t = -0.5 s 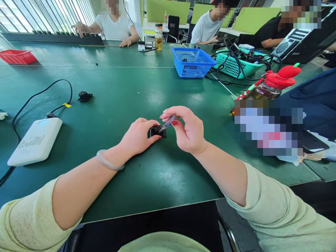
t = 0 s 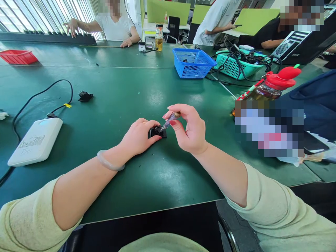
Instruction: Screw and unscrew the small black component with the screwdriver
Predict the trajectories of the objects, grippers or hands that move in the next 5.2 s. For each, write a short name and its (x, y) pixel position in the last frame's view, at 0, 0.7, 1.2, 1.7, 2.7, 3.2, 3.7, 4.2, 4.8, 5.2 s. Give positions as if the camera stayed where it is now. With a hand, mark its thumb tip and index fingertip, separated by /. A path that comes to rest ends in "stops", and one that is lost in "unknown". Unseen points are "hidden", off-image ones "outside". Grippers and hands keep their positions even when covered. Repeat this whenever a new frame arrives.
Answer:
small purple screwdriver: (169, 122) (170, 118) (172, 117) (175, 112) (164, 116) (164, 117) (171, 115) (160, 125) (167, 118) (163, 118)
left hand: (159, 137)/(159, 128) (158, 137)/(160, 127) (158, 137)/(159, 127) (158, 137)/(156, 113) (157, 137)/(160, 126) (158, 136)/(160, 127) (158, 137)/(160, 126) (157, 136)/(158, 131) (157, 137)/(159, 127) (159, 138)/(160, 128)
right hand: (173, 120)/(167, 112) (175, 115)/(171, 108) (167, 117)/(177, 112) (173, 113)/(178, 109) (166, 117)/(157, 109) (168, 116)/(156, 105) (175, 114)/(167, 103) (169, 124)/(155, 121) (173, 117)/(161, 109) (166, 118)/(157, 110)

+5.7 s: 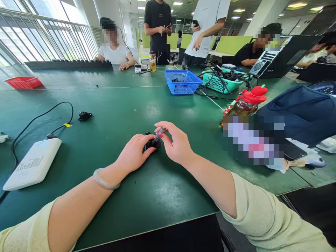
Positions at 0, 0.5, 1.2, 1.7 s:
small purple screwdriver: (159, 134) (167, 131) (165, 126) (159, 133)
left hand: (154, 147)/(155, 138) (140, 140)/(144, 134) (150, 145)/(150, 133) (155, 151)/(155, 132)
right hand: (163, 133)/(155, 127) (170, 128)/(164, 120) (170, 125)/(166, 120) (161, 133)/(157, 128)

